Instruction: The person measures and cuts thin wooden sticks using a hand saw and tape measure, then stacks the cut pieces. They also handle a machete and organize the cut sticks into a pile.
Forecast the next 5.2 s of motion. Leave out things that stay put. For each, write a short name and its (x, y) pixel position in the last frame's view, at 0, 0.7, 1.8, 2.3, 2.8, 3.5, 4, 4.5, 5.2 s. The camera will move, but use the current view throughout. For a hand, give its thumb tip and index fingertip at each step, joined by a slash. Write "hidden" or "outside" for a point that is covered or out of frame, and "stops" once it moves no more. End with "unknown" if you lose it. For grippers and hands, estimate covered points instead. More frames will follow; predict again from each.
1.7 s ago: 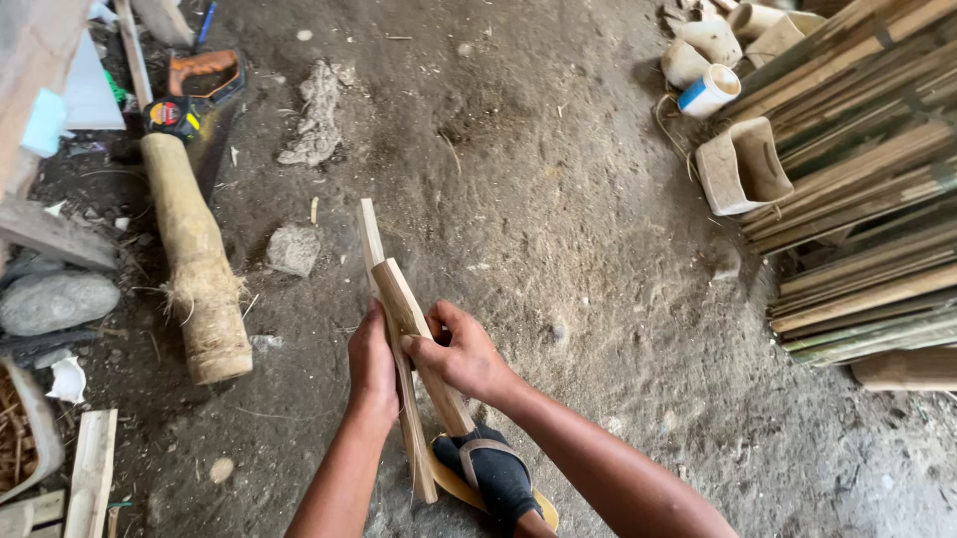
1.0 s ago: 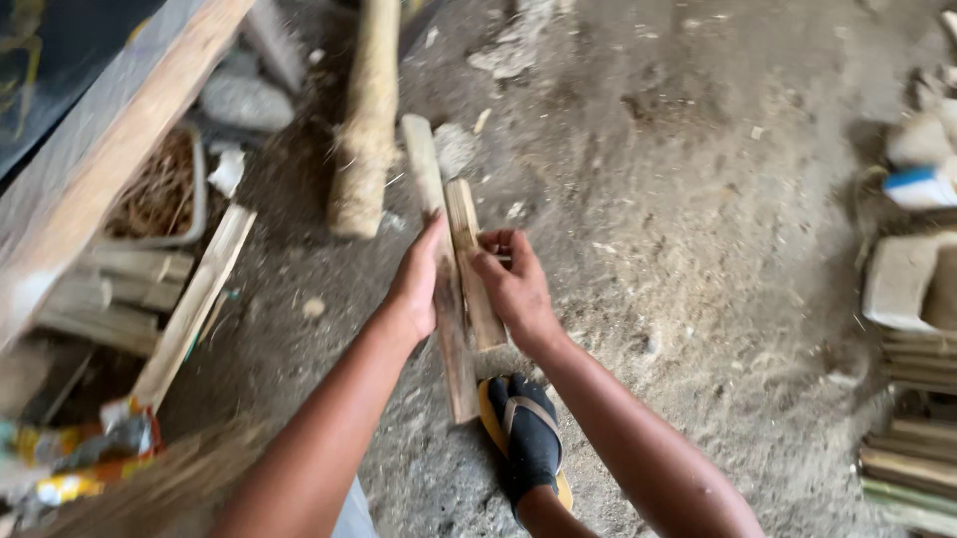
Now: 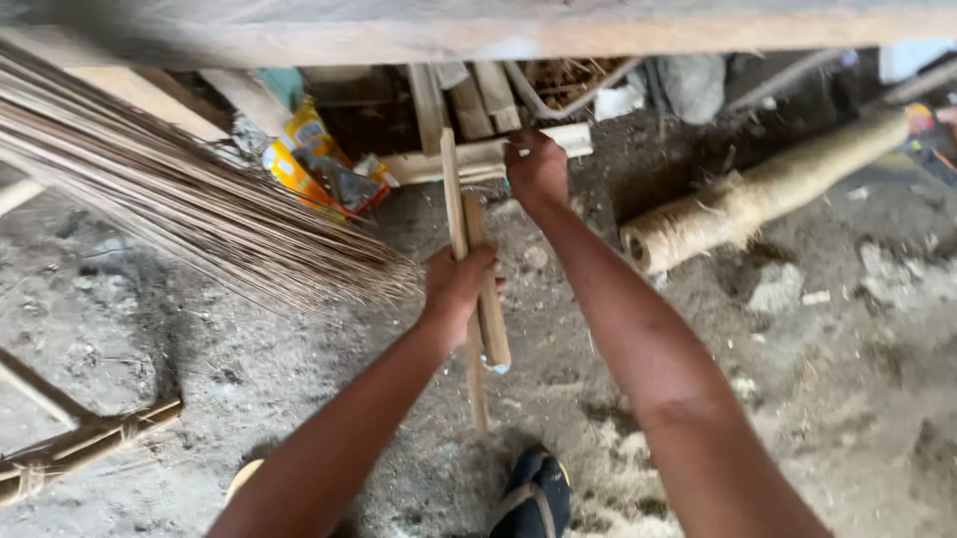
long flat bamboo slat: (464, 281) (452, 206) (585, 307) (885, 404) outside outside outside outside outside
short pale bamboo stick: (486, 281) (473, 209) (607, 318) (909, 435) outside outside outside outside outside
long bamboo stick with dark stain: hidden (497, 129) (620, 259) (942, 387) outside outside outside outside outside
left hand: (493, 246)/(492, 252) (475, 179)/(472, 183) (641, 289)/(635, 285) outside unknown
right hand: (509, 145)/(513, 137) (493, 206)/(497, 192) (635, 341)/(627, 351) outside/(940, 480) unknown

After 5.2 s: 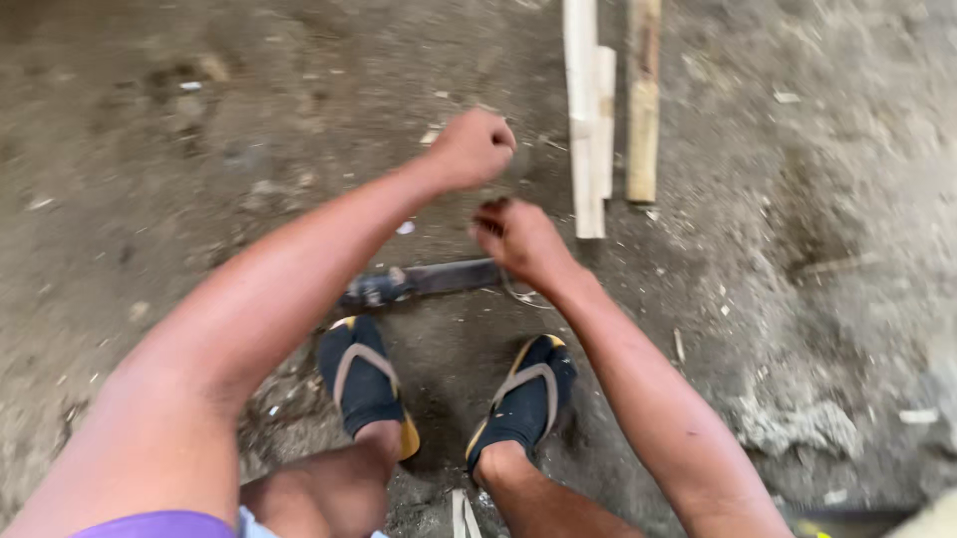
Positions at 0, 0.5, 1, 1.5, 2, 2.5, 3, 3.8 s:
machete with blue handle: (423, 281) (423, 281) (463, 273) (784, 248) (797, 253) stops
hand saw with orange handle: (831, 532) (831, 532) (831, 532) (831, 532) (831, 532) (831, 532) (851, 505) (760, 176)
black and yellow tape measure: outside outside outside outside outside (829, 532) (835, 533) (787, 254)
left hand: (506, 148)/(513, 148) (378, 303)/(369, 268) (378, 295)/(375, 255) (727, 297)/(729, 267) (811, 534)/(828, 518) (826, 501)/(815, 464) (820, 476)/(815, 453) (674, 295)/(698, 244)
right hand: (476, 230)/(475, 215) (396, 297)/(397, 287) (482, 278)/(486, 279) (747, 279)/(761, 269) (802, 524)/(805, 527) (828, 535)/outside (793, 497)/outside (730, 241)/(821, 240)

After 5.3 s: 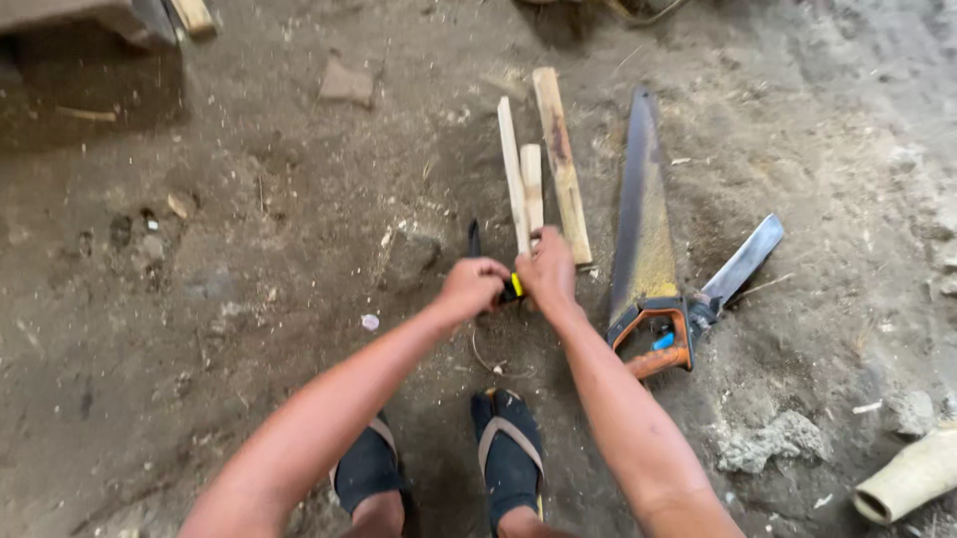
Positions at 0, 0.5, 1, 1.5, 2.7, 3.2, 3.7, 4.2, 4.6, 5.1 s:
long flat bamboo slat: (514, 182) (365, 220) (383, 259) (405, 246) (382, 256) (384, 265) (384, 264) (384, 266) (379, 211) (470, 187)
black and yellow tape measure: (510, 287) (480, 276) (462, 313) (472, 319) (489, 268) (487, 273) (484, 262) (485, 268) (474, 278) (537, 303)
left hand: (497, 288)/(505, 277) (383, 225)/(386, 219) (396, 273)/(394, 276) (400, 265)/(403, 251) (265, 272)/(264, 272) (365, 262)/(357, 251) (405, 270)/(383, 274) (400, 261)/(379, 275) (380, 208)/(368, 223) (467, 191)/(448, 208)
right hand: (523, 256)/(536, 238) (471, 293)/(475, 234) (460, 299)/(467, 297) (480, 285)/(455, 303) (469, 270)/(487, 258) (468, 275)/(492, 265) (469, 269)/(487, 260) (467, 278)/(482, 265) (435, 306)/(474, 281) (495, 322)/(536, 298)

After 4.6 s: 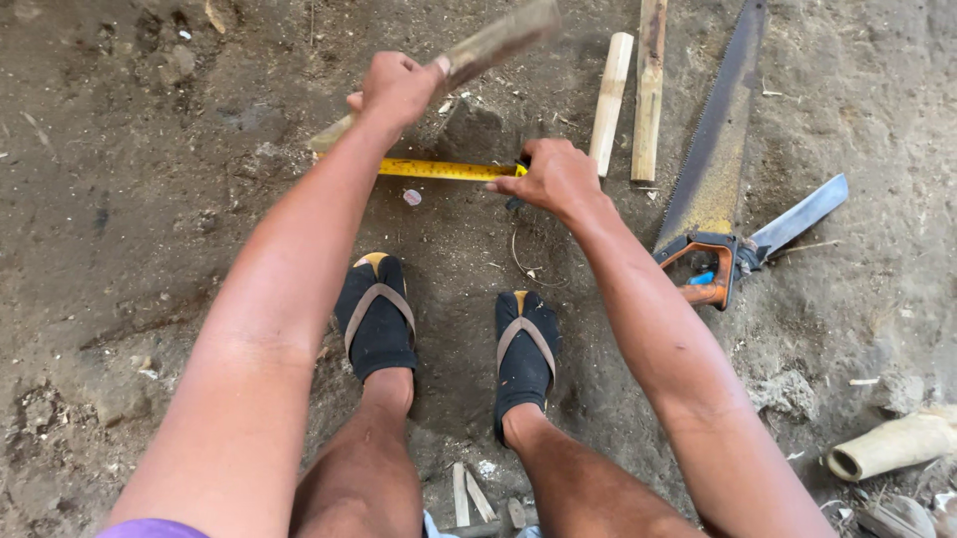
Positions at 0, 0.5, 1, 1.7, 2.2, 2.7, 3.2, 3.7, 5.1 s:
long flat bamboo slat: (437, 78) (548, 71) (588, 189) (517, 155) (417, 156) (419, 144) (416, 145) (413, 128) (402, 137)
hand saw with orange handle: (716, 160) (716, 160) (716, 160) (756, 177) (566, 34) (466, 84) (446, 107) (447, 101) (446, 117)
black and yellow tape measure: (534, 167) (588, 212) (618, 255) stops
left hand: (446, 68)/(427, 85) (547, 67)/(519, 85) (615, 186)/(580, 176) (548, 153)/(511, 158) (441, 145)/(411, 154) (438, 130)/(416, 140) (423, 136)/(413, 144) (426, 125)/(415, 143) (430, 121)/(409, 139)
right hand: (487, 189)/(530, 173) (542, 222)/(587, 208) (707, 228)/(717, 229) (747, 231)/(768, 222) (629, 116)/(641, 153) (468, 186)/(473, 197) (468, 220)/(475, 227) (468, 222)/(475, 228) (470, 227)/(479, 238)

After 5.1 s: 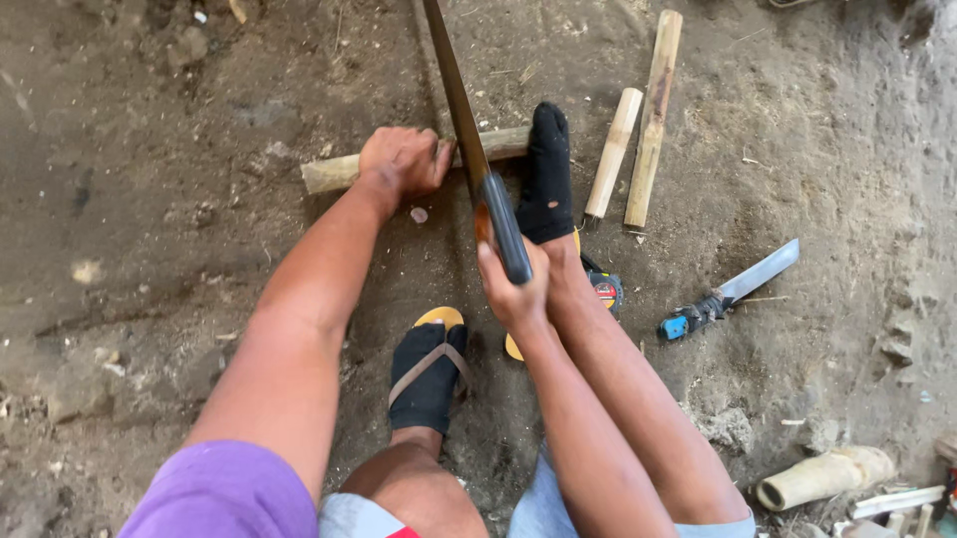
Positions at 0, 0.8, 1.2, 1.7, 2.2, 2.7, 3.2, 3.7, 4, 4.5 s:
hand saw with orange handle: (471, 149) (492, 159) (502, 215) (498, 233) (502, 236) (504, 261) (503, 257) (500, 252) (471, 117) (468, 117)
right hand: (483, 260)/(490, 271) (513, 261)/(510, 280) (510, 317)/(513, 320) (508, 332)/(513, 325) (513, 345)/(515, 335) (523, 378)/(523, 361) (514, 325)/(519, 334) (515, 304)/(520, 314) (493, 233)/(496, 243) (485, 233)/(492, 235)

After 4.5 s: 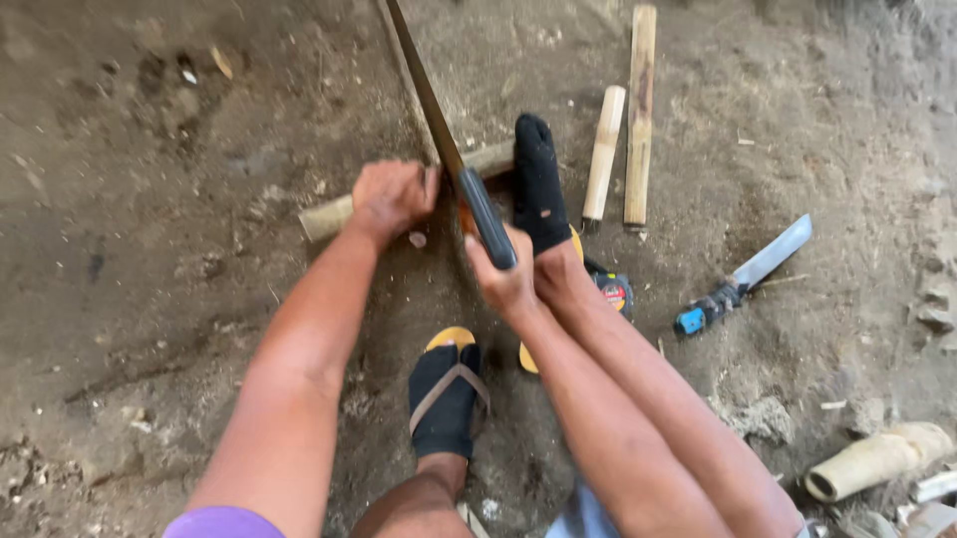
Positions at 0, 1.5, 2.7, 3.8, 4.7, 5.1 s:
hand saw with orange handle: (441, 134) (440, 141) (479, 254) (472, 247) (554, 110) (577, 97)
left hand: (435, 173)/(413, 192) (435, 169)/(411, 191) (432, 163)/(407, 191) (427, 164)/(404, 195) (448, 163)/(409, 191) (482, 189)/(424, 206)
right hand: (472, 245)/(479, 246) (471, 253)/(474, 258) (502, 219)/(517, 185) (506, 315)/(510, 314) (556, 180)/(566, 185) (570, 194)/(587, 135)

